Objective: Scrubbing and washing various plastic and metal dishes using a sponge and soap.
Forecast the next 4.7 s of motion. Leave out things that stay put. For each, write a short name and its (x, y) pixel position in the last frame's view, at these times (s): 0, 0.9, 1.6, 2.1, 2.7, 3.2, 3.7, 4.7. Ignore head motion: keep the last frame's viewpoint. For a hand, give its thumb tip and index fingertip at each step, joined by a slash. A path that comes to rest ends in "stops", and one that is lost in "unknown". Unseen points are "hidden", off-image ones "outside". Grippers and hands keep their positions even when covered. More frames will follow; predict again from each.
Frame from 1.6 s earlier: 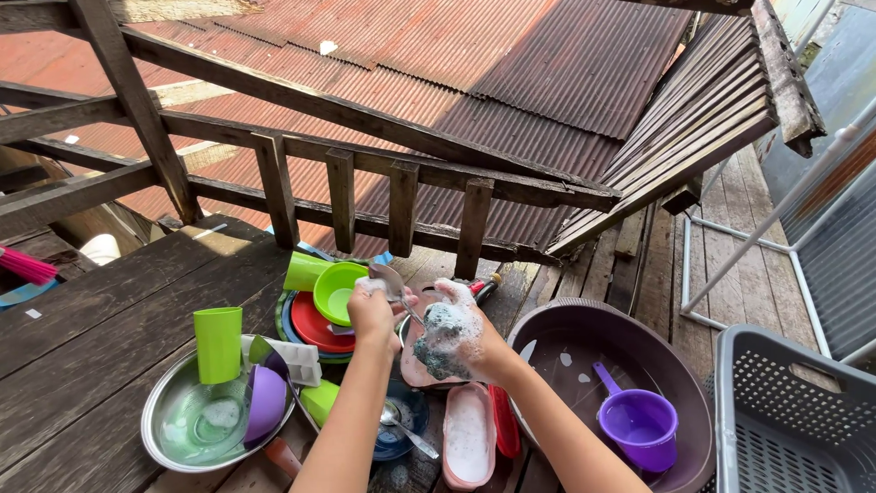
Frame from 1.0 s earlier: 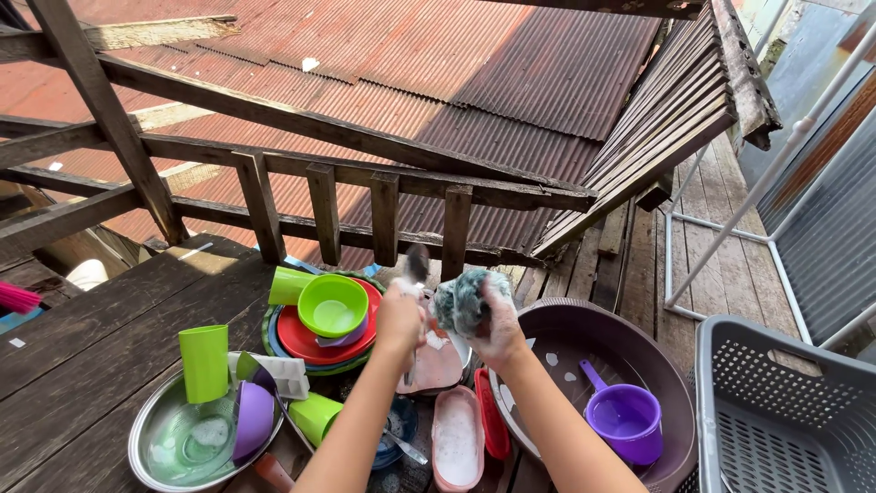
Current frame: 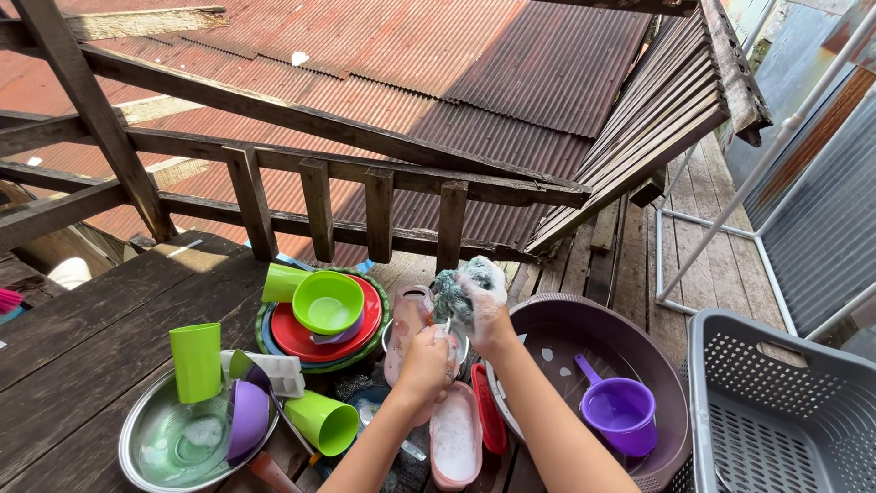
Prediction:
green soapy sponge: (457, 292) (471, 299) (474, 280) (471, 286) (463, 283) (453, 305) (433, 327) (449, 334)
metal spoon: (448, 323) (451, 331) (453, 320) (450, 327) (454, 266) (434, 298) (413, 296) (385, 291)
left hand: (446, 338)/(456, 340) (447, 353)/(455, 359) (446, 343)/(455, 343) (444, 346)/(453, 347) (448, 318)/(459, 321) (418, 304)/(413, 309) (402, 278)/(411, 285) (388, 292)/(397, 291)
right hand: (458, 276)/(470, 265) (463, 292)/(474, 276) (472, 275)/(482, 249) (464, 278)/(492, 244) (450, 272)/(461, 265) (441, 304)/(436, 284) (425, 319)/(422, 302) (437, 331)/(429, 310)

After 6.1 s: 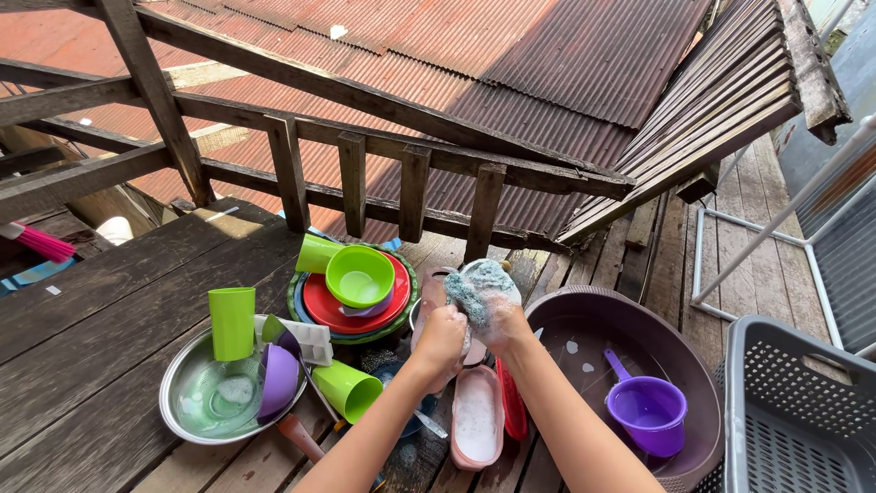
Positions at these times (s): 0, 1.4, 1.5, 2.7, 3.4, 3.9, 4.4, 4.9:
green soapy sponge: (476, 288) (501, 276) (494, 276) (485, 276) (464, 299) (465, 301) (484, 276) (486, 277)
metal spoon: (453, 301) (468, 312) (469, 307) (482, 247) (426, 265) (408, 256) (437, 267) (451, 281)
left hand: (464, 320)/(461, 324) (468, 322)/(480, 328) (469, 313)/(477, 321) (469, 314)/(477, 317) (421, 245)/(429, 253) (429, 263)/(434, 272) (438, 284)/(448, 287) (468, 311)/(464, 315)
right hand: (448, 297)/(445, 297) (489, 271)/(495, 255) (480, 277)/(484, 265) (477, 268)/(465, 264) (447, 304)/(443, 289) (447, 309)/(443, 295) (510, 257)/(484, 255) (471, 281)/(473, 261)

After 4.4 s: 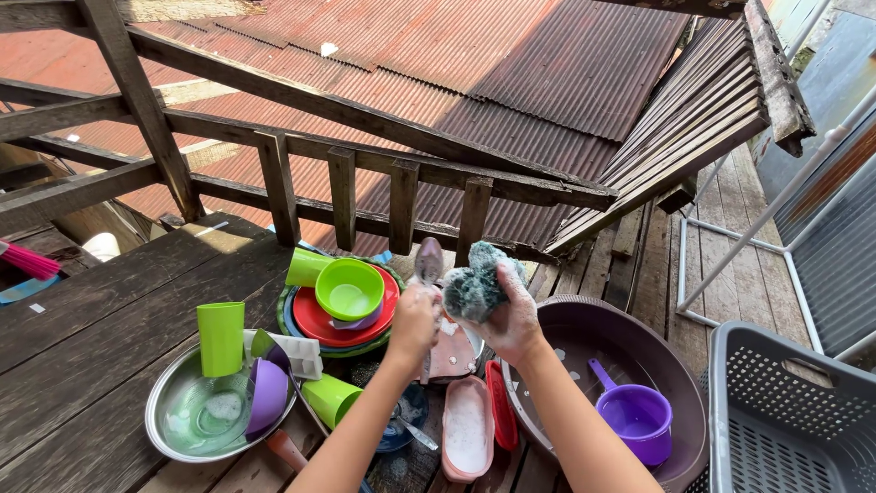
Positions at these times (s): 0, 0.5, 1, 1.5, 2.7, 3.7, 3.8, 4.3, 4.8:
green soapy sponge: (475, 285) (477, 287) (487, 281) (500, 280) (496, 277) (493, 282) (486, 281) (475, 291) (457, 308)
metal spoon: (428, 277) (443, 291) (457, 305) (463, 314) (461, 311) (461, 270) (459, 269) (463, 279) (421, 279)
left hand: (429, 294)/(440, 297) (459, 321)/(455, 324) (454, 326)/(458, 320) (459, 326)/(464, 326) (451, 332)/(456, 322) (449, 313)/(457, 319) (447, 310)/(456, 317) (431, 296)/(438, 301) (422, 270)/(428, 271)
right hand: (500, 266)/(475, 265) (461, 290)/(464, 271) (469, 285)/(477, 265) (484, 285)/(490, 263) (485, 278)/(477, 273) (511, 263)/(490, 270) (506, 266)/(479, 268) (470, 280)/(463, 277) (450, 312)/(440, 291)

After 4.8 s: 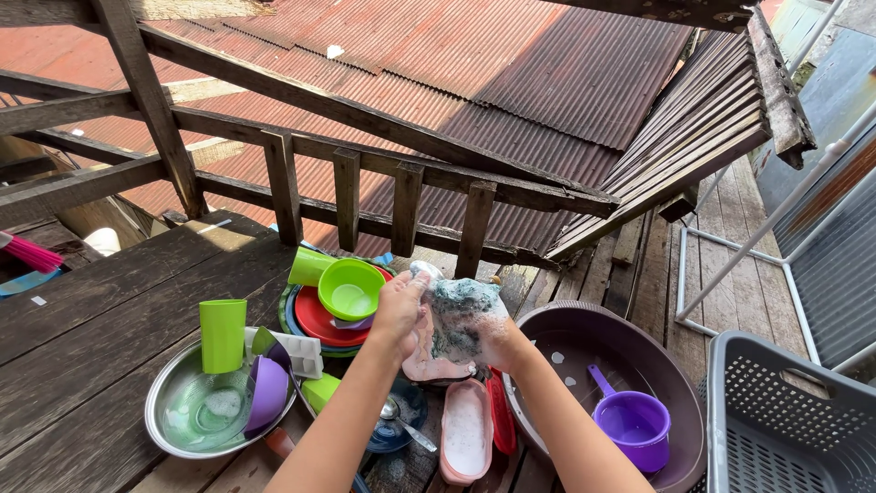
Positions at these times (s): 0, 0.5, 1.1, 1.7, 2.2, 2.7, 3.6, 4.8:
green soapy sponge: (460, 312) (466, 313) (490, 327) (473, 386) (469, 401) (473, 424) stops
metal spoon: (424, 282) (423, 281) (387, 283) (431, 335) (444, 368) (489, 356) (777, 427) hidden
left hand: (425, 273)/(431, 274) (437, 285)/(442, 294) (391, 277)/(404, 283) (437, 338)/(439, 337) (446, 384)/(449, 378) (486, 375)/(494, 369) (758, 457)/(771, 449) (678, 372)/(680, 371)
right hand: (453, 315)/(443, 294) (451, 319)/(444, 300) (479, 330)/(476, 304) (462, 373)/(464, 371) (467, 394)/(468, 391) (484, 353)/(484, 357) (762, 428)/(755, 425) (703, 369)/(703, 362)

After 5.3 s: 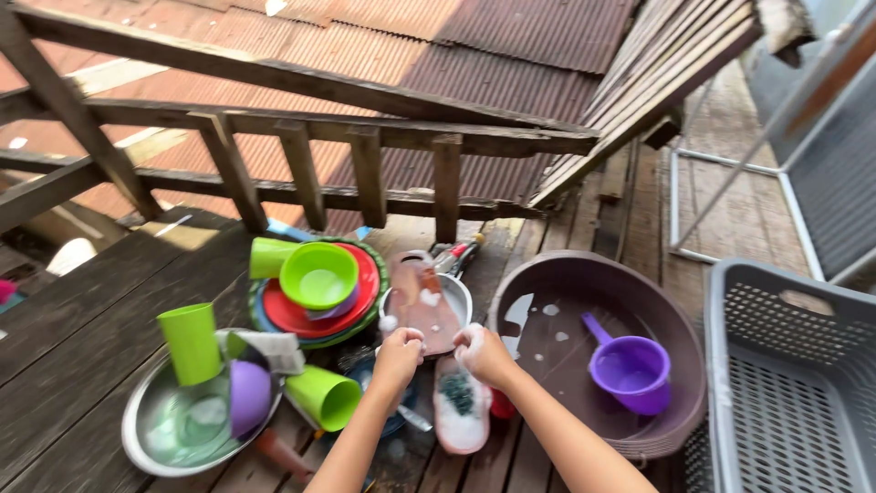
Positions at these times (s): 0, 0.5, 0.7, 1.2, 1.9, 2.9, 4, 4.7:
green soapy sponge: (456, 392) (442, 367) (445, 373) (433, 353) (421, 313) (459, 251) (472, 251) (451, 250)
large serving spoon: hidden hidden hidden (362, 370) (375, 326) (434, 297) (439, 263) (432, 251)
left hand: (417, 342)/(423, 339) (380, 380)/(386, 373) (391, 395)/(397, 390) (377, 393)/(368, 387) (376, 348)/(374, 342) (430, 321)/(443, 307) (427, 310)/(441, 305) (427, 306)/(436, 284)
right hand: (459, 345)/(456, 340) (434, 391)/(433, 376) (443, 396)/(436, 385) (423, 360)/(421, 357) (425, 306)/(413, 296) (446, 254)/(447, 234) (480, 231)/(441, 241) (444, 263)/(437, 238)

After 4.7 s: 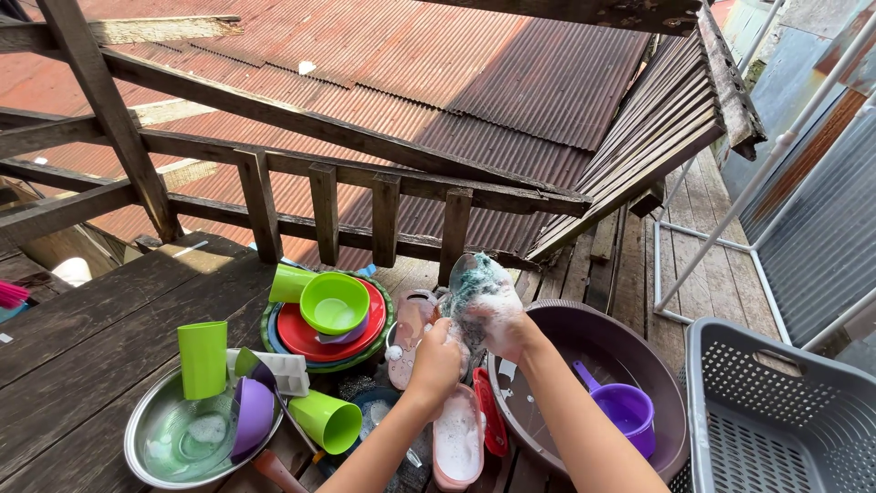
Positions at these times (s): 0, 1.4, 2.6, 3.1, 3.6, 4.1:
green soapy sponge: (480, 290) (478, 296) (482, 295) (457, 296) (455, 308) (439, 327)
large serving spoon: (458, 292) (452, 317) (455, 319) (457, 264) (431, 279) (401, 282)
left hand: (452, 341)/(461, 322) (445, 347)/(455, 343) (454, 347)/(463, 345) (441, 316)/(452, 313) (432, 285)/(437, 277) (390, 265)/(391, 254)
right hand: (472, 302)/(467, 279) (483, 277)/(479, 271) (465, 288)/(465, 278) (452, 272)/(442, 274) (441, 310)/(431, 289) (435, 337)/(419, 329)

